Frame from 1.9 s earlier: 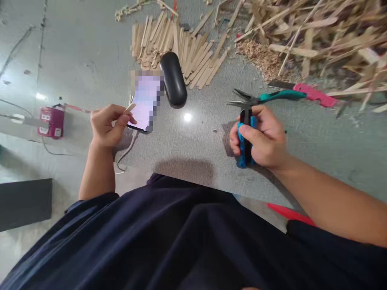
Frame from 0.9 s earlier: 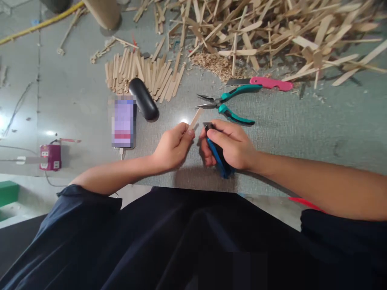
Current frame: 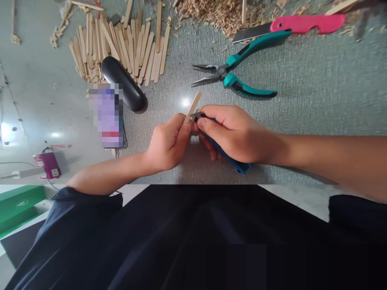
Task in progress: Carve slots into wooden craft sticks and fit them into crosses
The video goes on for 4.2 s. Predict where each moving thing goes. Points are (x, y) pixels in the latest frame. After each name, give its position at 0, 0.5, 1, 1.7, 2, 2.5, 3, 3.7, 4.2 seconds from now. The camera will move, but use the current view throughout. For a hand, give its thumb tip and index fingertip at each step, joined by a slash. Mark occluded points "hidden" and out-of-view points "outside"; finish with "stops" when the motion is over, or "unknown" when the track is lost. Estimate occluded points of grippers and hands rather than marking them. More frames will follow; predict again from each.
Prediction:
wooden craft stick: (190, 111) (191, 112) (195, 117) (192, 120) stops
blue and black utility knife: (220, 144) (221, 145) (228, 158) (227, 152) (224, 150) (223, 146) (223, 150) (225, 150) (227, 152)
left hand: (193, 120)/(188, 135) (193, 122)/(188, 134) (194, 132)/(189, 141) (193, 129)/(188, 146) (191, 132)/(190, 149) (192, 131)/(190, 146) (191, 131)/(190, 143) (192, 132)/(191, 143) (190, 134)/(188, 142)
right hand: (181, 121)/(205, 137) (181, 122)/(206, 137) (190, 129)/(211, 143) (182, 133)/(206, 146) (184, 136)/(205, 147) (188, 126)/(201, 139) (194, 131)/(196, 141) (190, 132)/(199, 143) (193, 133)/(205, 146)

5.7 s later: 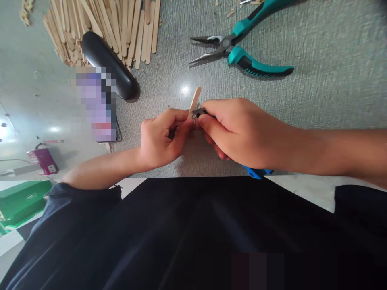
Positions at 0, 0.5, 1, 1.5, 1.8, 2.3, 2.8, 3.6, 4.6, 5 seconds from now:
blue and black utility knife: (231, 144) (233, 144) (231, 135) (227, 142) (229, 142) (232, 146) (231, 147) (232, 137) (227, 142) (225, 141)
left hand: (195, 120)/(190, 126) (194, 123)/(190, 130) (197, 119)/(184, 127) (198, 117)/(182, 122) (199, 120)/(185, 122) (200, 119)/(190, 120) (204, 119)/(186, 119) (200, 120)/(185, 120) (195, 116)/(185, 119) (195, 115)/(184, 120)
right hand: (195, 120)/(213, 133) (182, 122)/(206, 137) (189, 112)/(201, 128) (183, 123)/(202, 138) (190, 122)/(203, 135) (193, 116)/(212, 131) (188, 117)/(207, 133) (182, 122)/(201, 132) (192, 119)/(200, 131) (189, 119)/(202, 132)

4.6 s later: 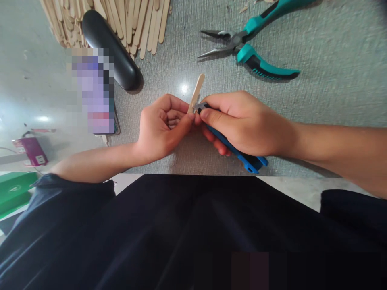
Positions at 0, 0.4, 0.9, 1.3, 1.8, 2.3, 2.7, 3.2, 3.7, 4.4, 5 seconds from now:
blue and black utility knife: (230, 140) (228, 140) (227, 139) (232, 144) (234, 139) (231, 137) (229, 138) (228, 139) (232, 143) (237, 140) (233, 133)
left hand: (200, 113)/(189, 115) (199, 111)/(187, 115) (204, 110)/(187, 114) (199, 115)/(189, 119) (209, 117)/(187, 119) (212, 112)/(187, 118) (209, 112)/(188, 117) (208, 112)/(187, 115) (204, 116)/(193, 119) (205, 114)/(187, 117) (205, 109)/(185, 114)
right hand: (195, 116)/(203, 128) (192, 115)/(206, 128) (194, 115)/(205, 129) (195, 116)/(208, 129) (187, 119)/(207, 132) (187, 116)/(203, 128) (194, 116)/(204, 128) (194, 116)/(208, 128) (200, 118)/(211, 130) (187, 117)/(202, 128) (189, 106)/(203, 122)

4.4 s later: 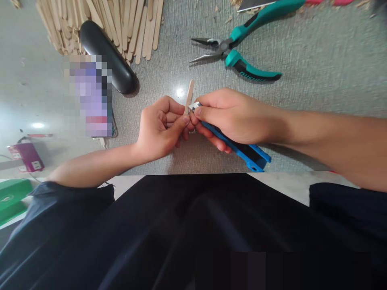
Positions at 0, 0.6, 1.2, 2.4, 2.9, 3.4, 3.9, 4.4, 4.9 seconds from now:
blue and black utility knife: (230, 138) (225, 131) (221, 136) (225, 133) (223, 132) (220, 135) (219, 136) (219, 137) (226, 145)
left hand: (198, 114)/(182, 118) (197, 110)/(180, 116) (199, 110)/(181, 115) (197, 111)/(177, 117) (198, 112)/(176, 116) (197, 110)/(185, 114) (195, 111)/(191, 120) (196, 113)/(190, 119) (191, 121)/(190, 127)
right hand: (183, 118)/(196, 128) (183, 108)/(197, 122) (181, 116)/(196, 126) (182, 111)/(197, 124) (186, 108)/(196, 122) (186, 112)/(195, 124) (187, 114)/(196, 125) (190, 114)/(195, 125) (188, 120)/(205, 130)

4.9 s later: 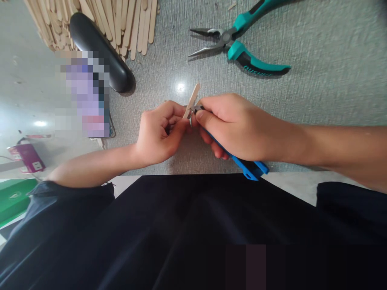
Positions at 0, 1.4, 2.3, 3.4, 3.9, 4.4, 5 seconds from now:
wooden craft stick: (190, 105) (186, 99) (187, 104) (184, 97) (186, 98) stops
blue and black utility knife: (227, 145) (222, 136) (221, 145) (225, 133) (221, 139) (225, 145) (227, 143)
left hand: (190, 120)/(189, 126) (193, 114)/(184, 123) (195, 120)/(188, 124) (195, 112)/(184, 116) (198, 113)/(186, 120) (197, 115)/(185, 122) (203, 116)/(182, 124)
right hand: (187, 119)/(204, 130) (181, 113)/(195, 129) (182, 115)/(200, 127) (189, 101)/(194, 118) (188, 116)/(197, 131) (186, 116)/(205, 131) (176, 117)/(200, 129)

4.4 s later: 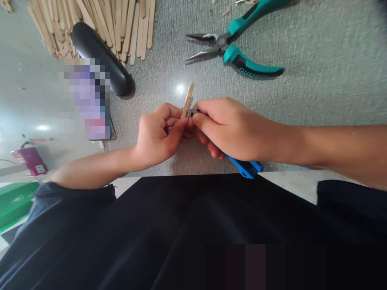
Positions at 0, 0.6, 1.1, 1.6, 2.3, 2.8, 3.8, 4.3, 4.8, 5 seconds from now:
blue and black utility knife: (223, 145) (226, 143) (227, 135) (223, 135) (217, 137) (218, 138) (225, 136) (227, 134) (219, 137) (220, 137)
right hand: (185, 118)/(203, 131) (175, 119)/(199, 130) (176, 117)/(198, 133) (182, 114)/(194, 127) (186, 114)/(196, 128) (186, 114)/(198, 129) (175, 119)/(198, 134) (179, 116)/(197, 130) (177, 112)/(194, 127) (179, 114)/(198, 129)

